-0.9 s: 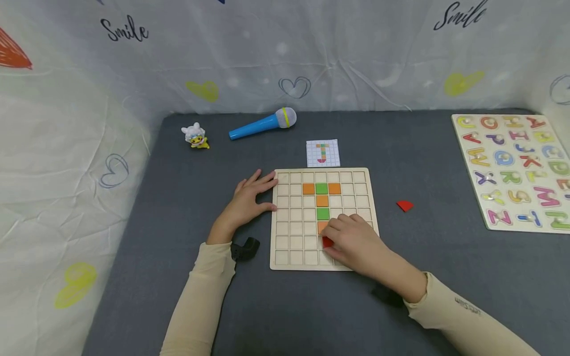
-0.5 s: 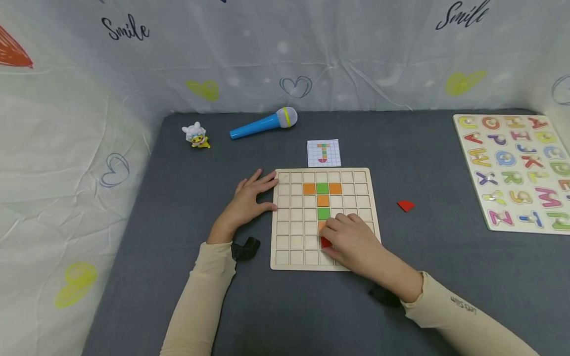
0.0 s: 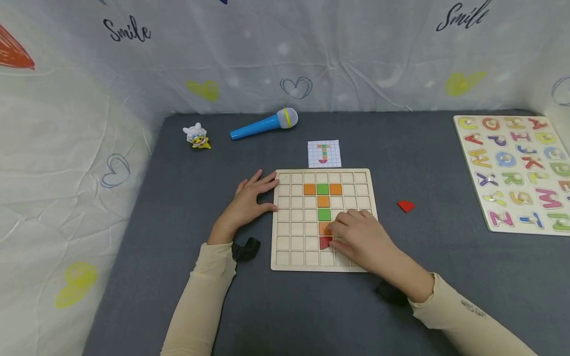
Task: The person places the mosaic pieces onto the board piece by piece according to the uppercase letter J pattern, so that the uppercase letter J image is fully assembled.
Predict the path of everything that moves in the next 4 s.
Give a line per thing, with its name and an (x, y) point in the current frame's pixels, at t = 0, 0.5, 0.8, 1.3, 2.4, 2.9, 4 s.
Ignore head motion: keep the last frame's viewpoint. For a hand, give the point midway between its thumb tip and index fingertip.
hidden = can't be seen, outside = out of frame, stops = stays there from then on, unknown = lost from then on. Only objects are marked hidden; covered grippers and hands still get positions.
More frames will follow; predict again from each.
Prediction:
red quarter-circle mosaic piece: (406, 206) (406, 206) (406, 205) (406, 205) (398, 212) (398, 210) (326, 237)
right hand: (329, 237) (398, 209) (407, 207) (405, 207) (395, 209) (395, 212) (326, 238)

